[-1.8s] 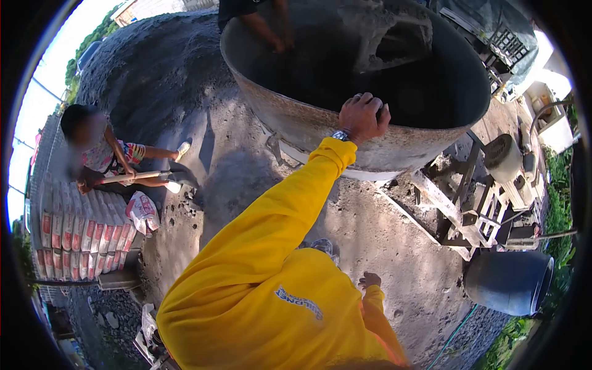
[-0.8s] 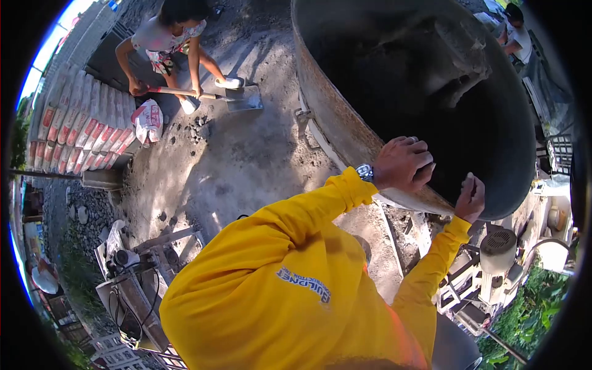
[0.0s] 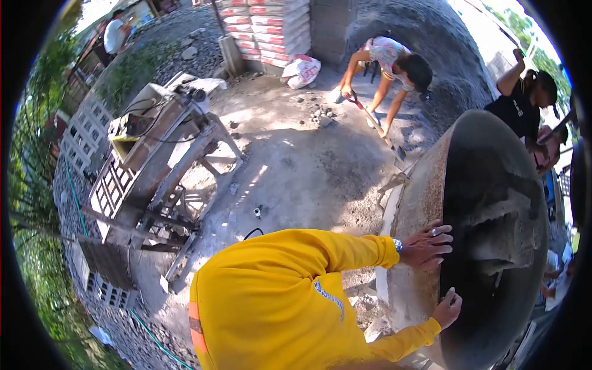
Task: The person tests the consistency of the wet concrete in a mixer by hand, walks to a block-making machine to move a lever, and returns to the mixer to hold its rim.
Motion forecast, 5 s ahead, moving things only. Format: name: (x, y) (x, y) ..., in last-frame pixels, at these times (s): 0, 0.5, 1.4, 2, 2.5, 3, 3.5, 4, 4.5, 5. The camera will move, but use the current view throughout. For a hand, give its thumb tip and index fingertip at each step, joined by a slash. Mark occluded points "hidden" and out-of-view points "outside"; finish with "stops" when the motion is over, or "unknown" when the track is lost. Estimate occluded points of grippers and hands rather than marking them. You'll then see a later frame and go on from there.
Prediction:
left hand: (439, 260)/(449, 249) (276, 266)/(269, 262) (267, 268)/(266, 266) (252, 274)/(250, 271) (252, 276)/(251, 273) (265, 270)/(264, 271) (262, 271)/(261, 271) (258, 271)/(257, 273) (259, 270)/(258, 271) (266, 271)/(263, 269)
right hand: (454, 289)/(451, 295) (448, 290)/(446, 295) (448, 289)/(450, 288) (447, 288)/(449, 288) (448, 294)/(444, 299) (448, 295)/(444, 301) (448, 296)/(445, 301) (446, 297)/(445, 301) (458, 309)/(456, 312) (454, 301)/(454, 306)

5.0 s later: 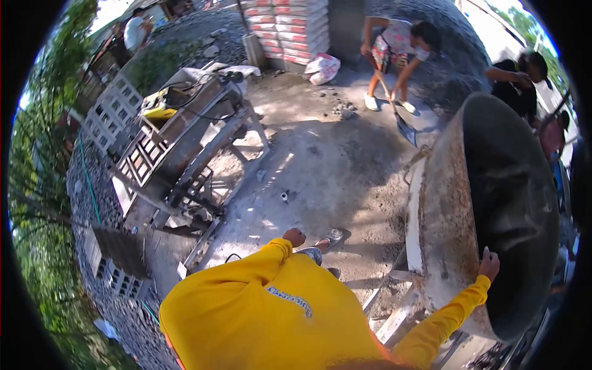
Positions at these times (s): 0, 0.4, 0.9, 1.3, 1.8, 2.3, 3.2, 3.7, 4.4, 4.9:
left hand: (304, 236)/(301, 237) (286, 225)/(283, 223) (211, 64)/(200, 59) (195, 41)/(189, 46) (194, 36)/(186, 49) (192, 38)/(187, 49) (255, 174)/(252, 175) (289, 249)/(289, 245) (288, 233)/(286, 230) (294, 236)/(290, 234)

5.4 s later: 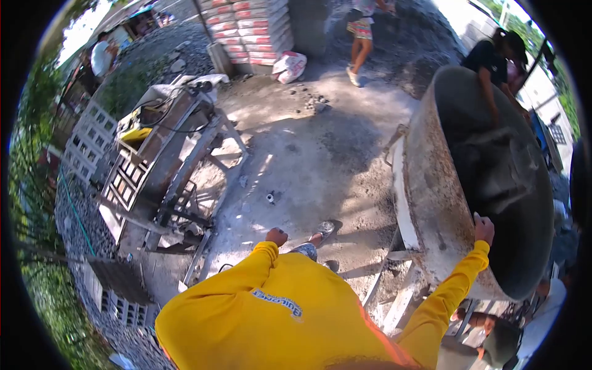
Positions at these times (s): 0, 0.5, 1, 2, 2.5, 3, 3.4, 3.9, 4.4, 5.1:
left hand: (286, 234)/(282, 234) (286, 236)/(282, 236) (287, 237)/(283, 239) (228, 285)/(229, 288) (189, 313)/(192, 313) (163, 307)/(167, 307) (151, 326)/(155, 327) (141, 332)/(144, 331) (127, 329)/(131, 330) (125, 318)/(129, 318)
right hand: (477, 213)/(479, 222) (478, 212)/(480, 222) (478, 212)/(480, 221) (371, 227)/(381, 225) (249, 288)/(256, 287) (217, 278)/(223, 278) (162, 273)/(166, 273) (134, 276)/(138, 276) (69, 259)/(67, 249) (134, 291)/(140, 288)

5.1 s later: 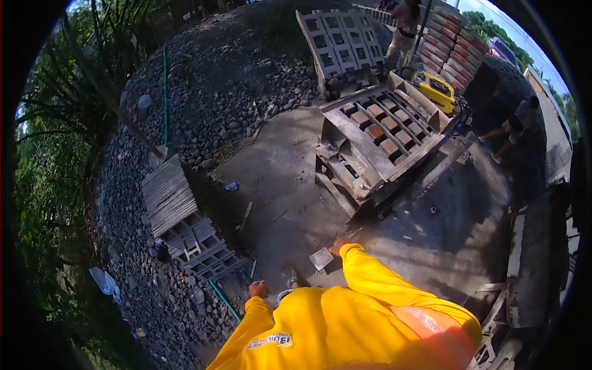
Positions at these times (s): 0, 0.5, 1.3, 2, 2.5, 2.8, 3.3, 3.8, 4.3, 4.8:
left hand: (263, 280)/(263, 281) (348, 207)/(341, 197) (439, 218)/(437, 217) (451, 216)/(447, 219) (475, 239)/(470, 239) (488, 240)/(484, 242) (518, 223)/(517, 224) (556, 211)/(556, 211) (556, 221)/(554, 220) (555, 223)/(553, 220)
right hand: (329, 247)/(335, 245) (439, 330)/(439, 329) (432, 307)/(427, 310) (450, 309)/(445, 311) (476, 309)/(471, 312) (493, 298)/(488, 300) (530, 287)/(527, 288) (552, 279)/(550, 281) stops

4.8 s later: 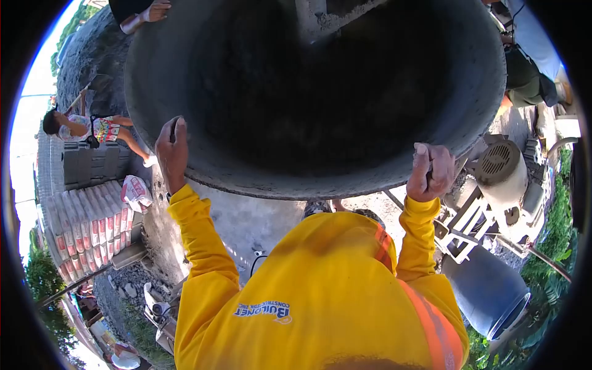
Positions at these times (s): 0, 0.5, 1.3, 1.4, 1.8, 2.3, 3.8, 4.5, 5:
left hand: (179, 120)/(178, 118) (177, 123)/(176, 121) (165, 126)/(166, 121) (163, 126)/(164, 121) (162, 127)/(164, 121) (161, 128)/(163, 122) (152, 137)/(155, 127) stops
right hand: (422, 146)/(421, 152) (413, 146)/(415, 151) (412, 145)/(413, 153) (410, 144)/(412, 151) stops

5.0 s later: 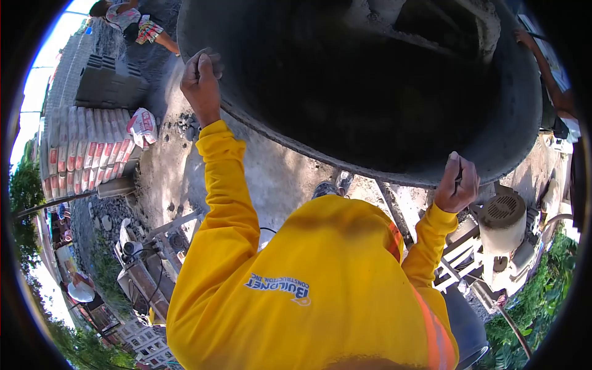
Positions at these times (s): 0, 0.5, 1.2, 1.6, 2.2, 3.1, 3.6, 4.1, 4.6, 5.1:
handful of dark wet concrete: hidden hidden hidden hidden hidden (351, 83) (269, 89) (211, 65) (234, 61) (235, 63)
left hand: (202, 58)/(208, 50) (202, 58)/(210, 50) (225, 52)/(228, 49) (360, 110)/(362, 102) (403, 158)/(404, 150) (360, 93)/(364, 79) (283, 89)/(281, 78) (220, 57)/(225, 49) (242, 59)/(239, 56) (240, 62)/(237, 60)
right hand: (455, 154)/(453, 159) (465, 164)/(455, 159) (473, 181)/(453, 159) (461, 166)/(454, 155) (453, 162)/(456, 156) (461, 170)/(462, 177) (457, 168)/(454, 180) (458, 162)/(458, 168) (455, 140)/(457, 153) (448, 142)/(455, 152)

